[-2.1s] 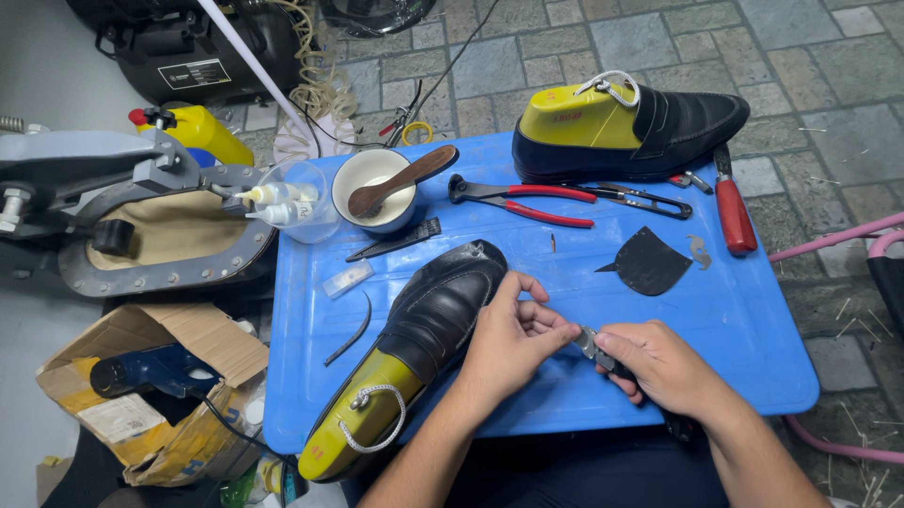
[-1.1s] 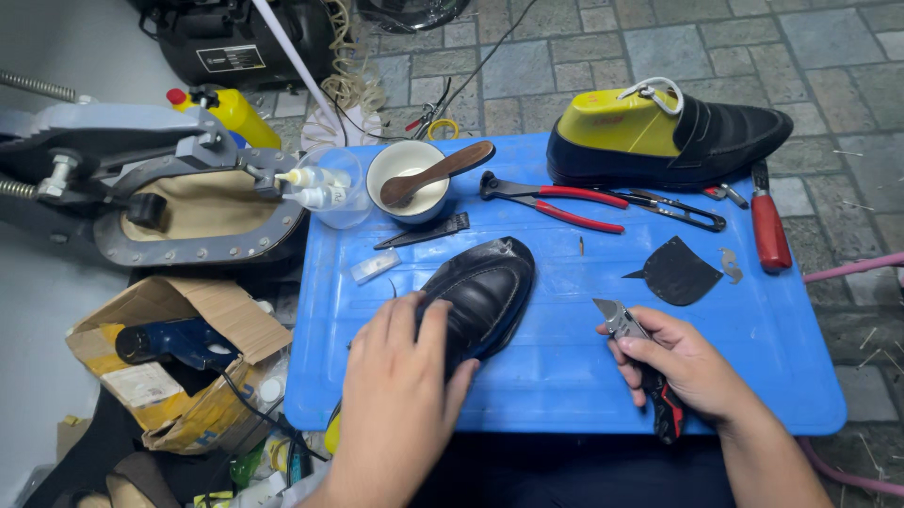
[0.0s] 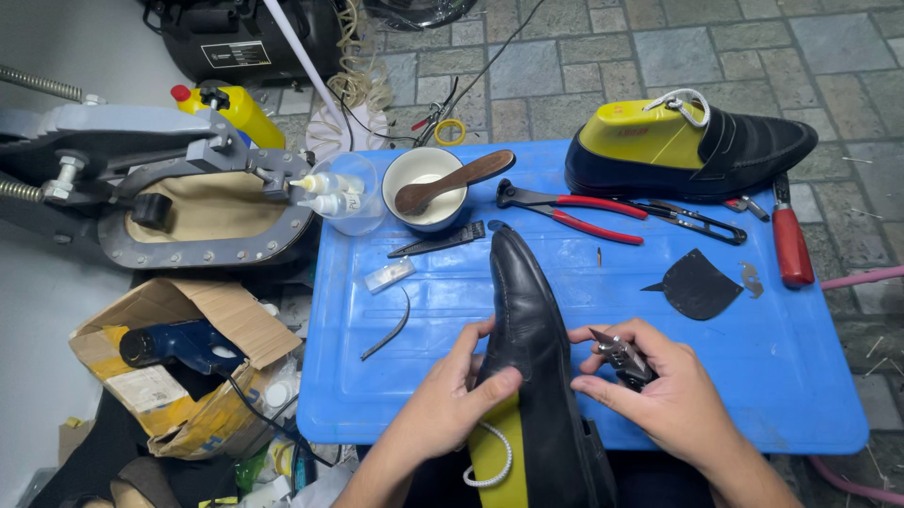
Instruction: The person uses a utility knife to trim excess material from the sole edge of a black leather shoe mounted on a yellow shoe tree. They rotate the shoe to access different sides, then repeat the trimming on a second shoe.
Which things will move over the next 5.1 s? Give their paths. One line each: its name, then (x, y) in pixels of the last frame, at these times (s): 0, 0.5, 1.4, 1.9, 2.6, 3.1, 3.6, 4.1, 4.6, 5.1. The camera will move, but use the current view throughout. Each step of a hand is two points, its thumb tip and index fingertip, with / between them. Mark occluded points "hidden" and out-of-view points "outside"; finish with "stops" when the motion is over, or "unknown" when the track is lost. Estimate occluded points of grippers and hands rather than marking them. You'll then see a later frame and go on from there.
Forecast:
black leather loafer on yellow last: (534, 381) (538, 403) (560, 346) (555, 352) (548, 356) stops
black and red folding utility knife: (629, 363) (639, 367) (632, 300) (645, 330) (648, 329) (648, 331) (647, 329) (648, 327) stops
left hand: (513, 376)/(498, 323) (537, 337)/(533, 319) (549, 238)/(500, 195) (535, 237)/(509, 212) (533, 231)/(508, 193) (551, 252)/(507, 192) stops
right hand: (586, 384)/(590, 351) (590, 387)/(604, 348) (595, 299)/(593, 288) (608, 358)/(600, 308) (603, 356)/(594, 312) (603, 355)/(594, 313) stops

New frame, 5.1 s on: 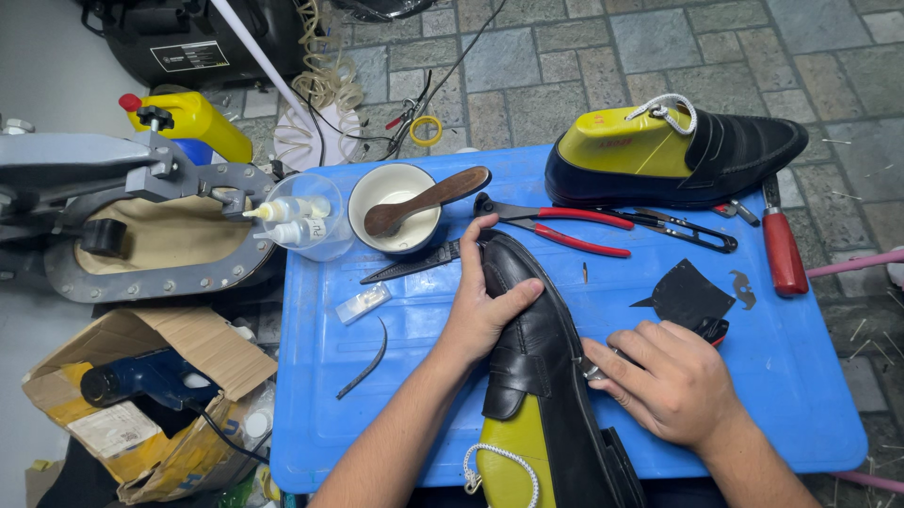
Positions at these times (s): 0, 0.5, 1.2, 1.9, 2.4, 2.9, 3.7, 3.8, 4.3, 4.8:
black and red folding utility knife: (643, 353) (642, 350) (643, 347) (643, 349) (640, 348) (640, 347) (637, 341) (638, 340) (639, 335) (639, 330)

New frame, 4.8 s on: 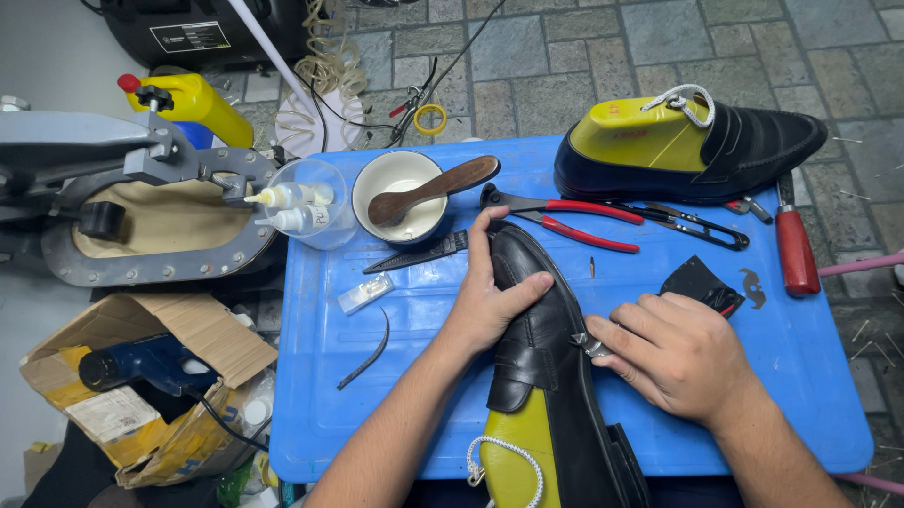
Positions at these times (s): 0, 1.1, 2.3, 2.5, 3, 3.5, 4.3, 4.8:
black leather loafer on yellow last: (544, 378) (544, 378) (543, 413) stops
black and red folding utility knife: (650, 326) (646, 316) (645, 366) (645, 366) (645, 363) (645, 361) (644, 352) (642, 347)
left hand: (549, 281)/(506, 209) (550, 280)/(506, 208) (561, 325)/(517, 241) stops
right hand: (596, 361)/(592, 320) (597, 352)/(590, 311) (601, 396)/(597, 354) (602, 395)/(597, 354) (602, 393)/(597, 352) (604, 391)/(597, 350) (605, 384)/(599, 343) (604, 380)/(599, 339)

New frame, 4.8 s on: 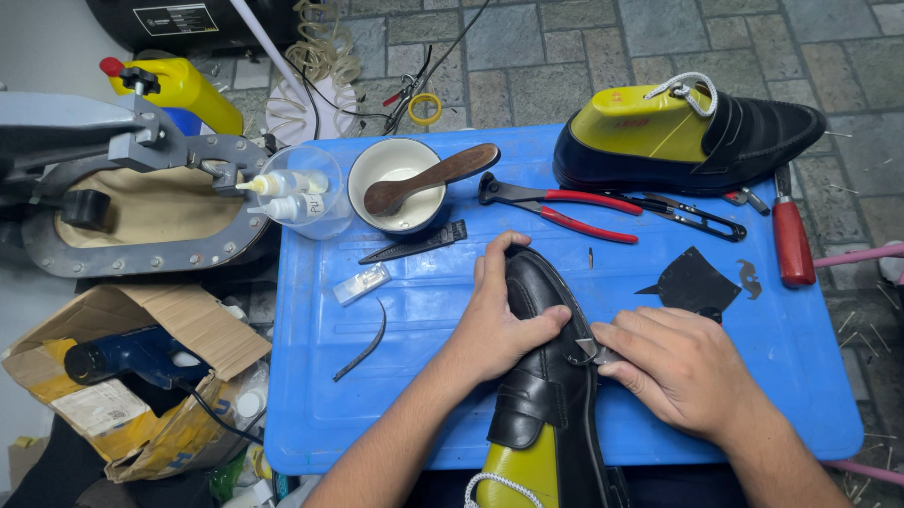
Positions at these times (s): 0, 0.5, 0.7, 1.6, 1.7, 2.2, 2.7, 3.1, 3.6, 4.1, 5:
black leather loafer on yellow last: (545, 404) (545, 405) (546, 407) (549, 473) (546, 478) (548, 492) stops
black and red folding utility knife: (644, 339) (642, 333) (643, 334) (655, 453) (653, 468) (656, 472) (655, 464) (655, 460) (656, 454) (655, 449) (653, 437)
left hand: (565, 317)/(519, 236) (564, 317)/(520, 237) (563, 317)/(518, 240) (541, 359)/(530, 334) (542, 373)/(531, 351) (540, 391)/(530, 361) (537, 393)/(526, 369) (538, 394)/(526, 370) (540, 397)/(528, 372) (542, 399)/(527, 373) (547, 404)/(532, 376)
right hand: (605, 372)/(601, 331) (603, 368)/(597, 325) (606, 369)/(600, 325) (613, 487)/(611, 438) (610, 499)/(606, 449) outside/(602, 457) (610, 505)/(606, 457) (608, 503)/(606, 452) (609, 494)/(603, 444) (610, 491)/(601, 438) (608, 480)/(600, 430)

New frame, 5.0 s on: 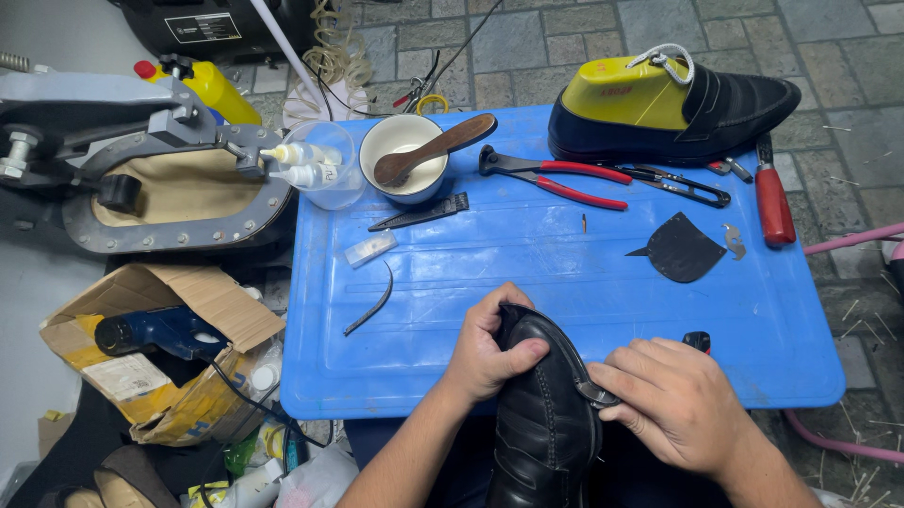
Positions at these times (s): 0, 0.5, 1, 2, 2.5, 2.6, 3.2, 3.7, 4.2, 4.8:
black leather loafer on yellow last: (545, 426) (546, 425) (546, 425) (551, 427) (553, 428) (554, 428) (557, 429) (558, 431) (569, 439) (596, 449)
black and red folding utility knife: (643, 373) (639, 365) (635, 357) (635, 345) (633, 339) (633, 338) (636, 334) (634, 332) (657, 349) (717, 386)
left hand: (543, 346)/(530, 326) (545, 346)/(532, 328) (544, 346)/(533, 328) (544, 393)/(535, 328) (565, 399)/(543, 333) (569, 399)/(543, 334) (575, 395)/(548, 337) (580, 395)/(552, 338) (606, 404)/(573, 351) (618, 430)/(621, 377)
right hand: (600, 413)/(593, 369) (599, 404)/(591, 361) (598, 397)/(587, 355) (597, 385)/(586, 341) (597, 377)/(582, 333) (599, 377)/(581, 333) (603, 374)/(585, 333) (603, 371)/(585, 331) (631, 389)/(611, 344) (672, 431)/(653, 378)

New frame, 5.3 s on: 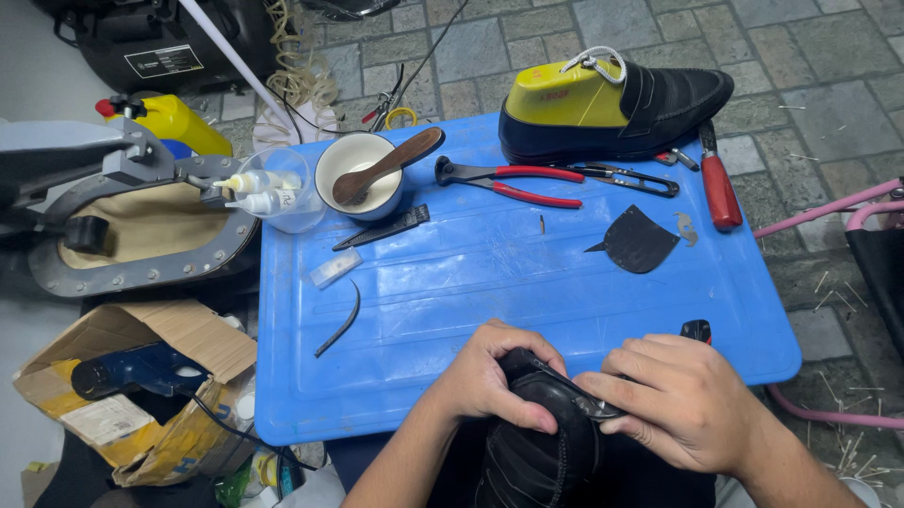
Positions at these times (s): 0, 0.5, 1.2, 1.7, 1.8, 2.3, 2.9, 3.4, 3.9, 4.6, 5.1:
black leather loafer on yellow last: (540, 452) (543, 453) (553, 448) (553, 453) (552, 451) (552, 451) (553, 453) (555, 437) (533, 429) (564, 447) (496, 462)
black and red folding utility knife: (643, 377) (647, 373) (653, 376) (657, 370) (656, 368) (657, 365) (656, 364) (655, 372) (616, 380) (668, 408) (615, 381)
left hand: (552, 426)/(559, 380) (561, 430)/(567, 380) (587, 359)/(571, 370) (581, 436)/(579, 381) (579, 435)/(578, 382) (579, 434)/(574, 387) (581, 434)/(573, 389) (576, 463)/(509, 336) (565, 487)/(466, 349) outside/(524, 359) (531, 438)/(537, 389)
right hand: (605, 430)/(585, 381) (620, 427)/(593, 382) (637, 421)/(612, 376) (636, 415)/(610, 370) (636, 416)/(610, 370) (635, 416)/(608, 374) (633, 409)/(608, 378) (642, 407)/(613, 376) (599, 401)/(578, 368) (641, 445)/(618, 398) (588, 418)/(561, 379)

